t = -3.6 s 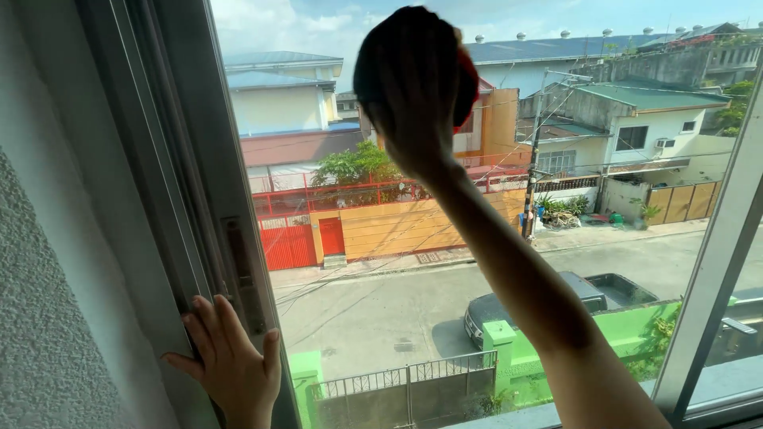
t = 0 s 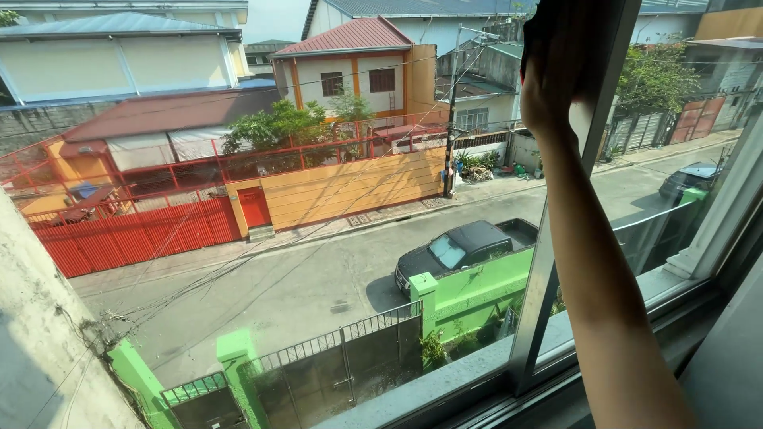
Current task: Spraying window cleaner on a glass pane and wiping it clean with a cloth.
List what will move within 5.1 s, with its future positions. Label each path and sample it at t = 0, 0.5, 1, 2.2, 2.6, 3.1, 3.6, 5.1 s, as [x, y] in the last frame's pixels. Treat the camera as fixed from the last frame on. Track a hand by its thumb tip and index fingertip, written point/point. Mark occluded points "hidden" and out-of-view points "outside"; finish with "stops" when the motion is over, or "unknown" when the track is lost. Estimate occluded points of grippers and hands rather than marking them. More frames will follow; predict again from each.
black and red cloth: [556, 33] [521, 228] hidden [427, 296] [466, 111] [314, 287] hidden hidden
right hand: [537, 48]/[550, 18] [494, 231]/[513, 208] unknown

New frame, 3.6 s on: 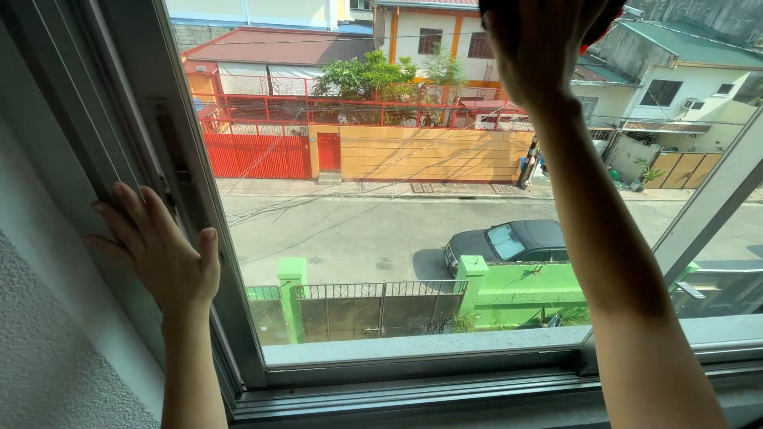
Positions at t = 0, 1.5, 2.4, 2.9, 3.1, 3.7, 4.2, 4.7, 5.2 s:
black and red cloth: hidden hidden hidden hidden [222, 7] [306, 328] [396, 120] [464, 189] [414, 292]
left hand: [209, 229]/[142, 187] [204, 225]/[140, 188] [200, 234]/[138, 191] [199, 234]/[145, 188] [197, 237]/[144, 192] [202, 237]/[145, 193] [189, 240]/[133, 194] [194, 238]/[139, 193] [190, 238]/[126, 192]

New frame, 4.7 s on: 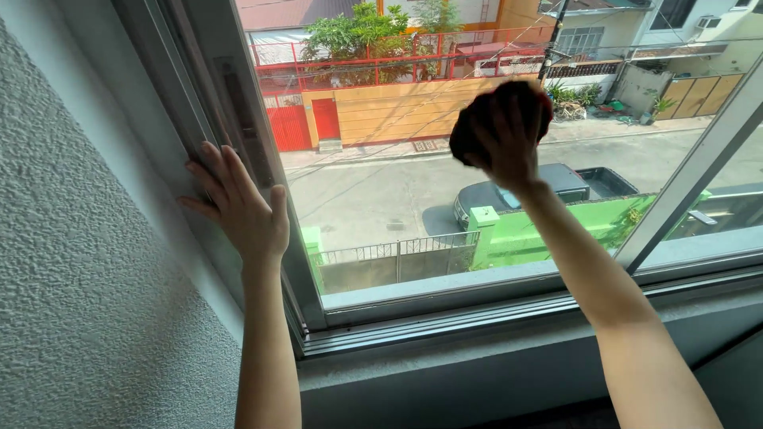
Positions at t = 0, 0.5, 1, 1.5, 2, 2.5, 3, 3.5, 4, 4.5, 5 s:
black and red cloth: [501, 122] [455, 227] [645, 9] [544, 238] [744, 19] [647, 169] [713, 78] [647, 172] [749, 8] [592, 254] [620, 198]
left hand: [279, 185]/[224, 151] [277, 185]/[217, 150] [298, 190]/[231, 169] [438, 299]/[410, 284] [466, 309]/[442, 292] [481, 309]/[459, 291] [484, 308]/[462, 290] [472, 315]/[454, 298] [465, 319]/[461, 311] [448, 348]/[445, 340] [425, 363]/[423, 354]
right hand: [465, 156]/[471, 126] [445, 243]/[431, 229] [590, 27]/outside [541, 252]/[524, 245] [704, 25]/outside [614, 180]/[645, 153] [675, 91]/[717, 64] [614, 176]/[652, 157] [686, 20]/outside [586, 237]/[613, 237] [601, 193]/[634, 183]

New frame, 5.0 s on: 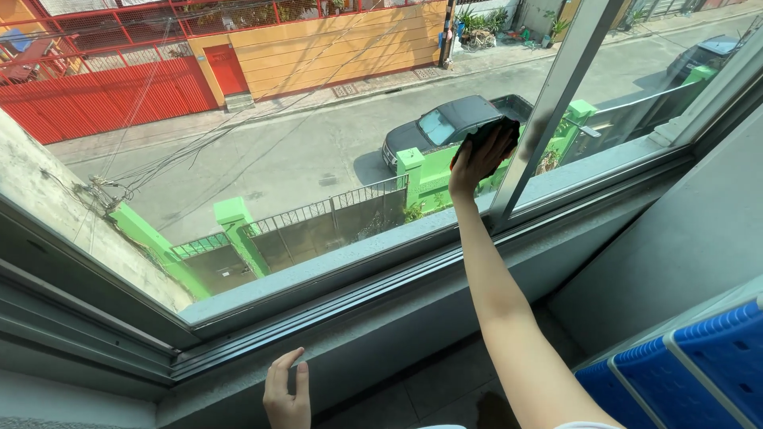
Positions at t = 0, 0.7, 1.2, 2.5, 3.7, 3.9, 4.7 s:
black and red cloth: [486, 147] [485, 150] [467, 190] [469, 223] [463, 214] [429, 165] [397, 155]
left hand: [303, 362]/[302, 352] [328, 344]/[326, 333] [325, 349]/[323, 340] [334, 339]/[331, 331] [324, 354]/[322, 343] [319, 360]/[319, 349] [286, 395]/[288, 382]
right hand: [469, 143]/[498, 129] [477, 148]/[505, 131] [465, 181]/[485, 183] [481, 208]/[486, 211] [461, 203]/[471, 205] [399, 164]/[434, 150] [364, 170]/[388, 143]

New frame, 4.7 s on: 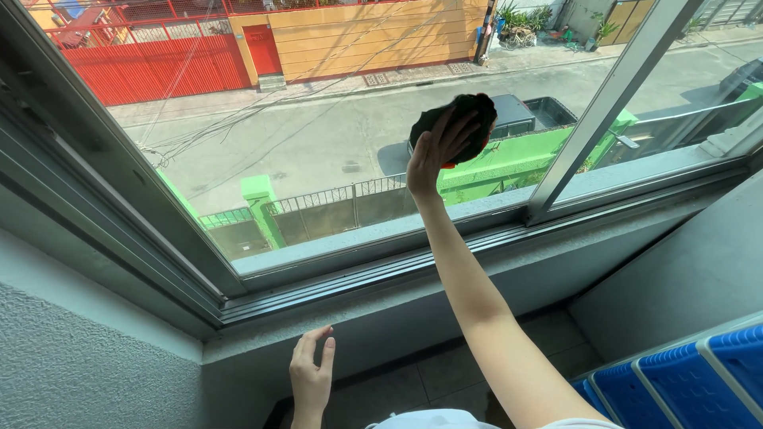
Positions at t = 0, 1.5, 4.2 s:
black and red cloth: [454, 130] [450, 215] [379, 230]
left hand: [331, 341]/[332, 331] [327, 329]/[326, 320] outside
right hand: [421, 142]/[446, 118] [443, 246]/[429, 231] [376, 259]/[358, 247]

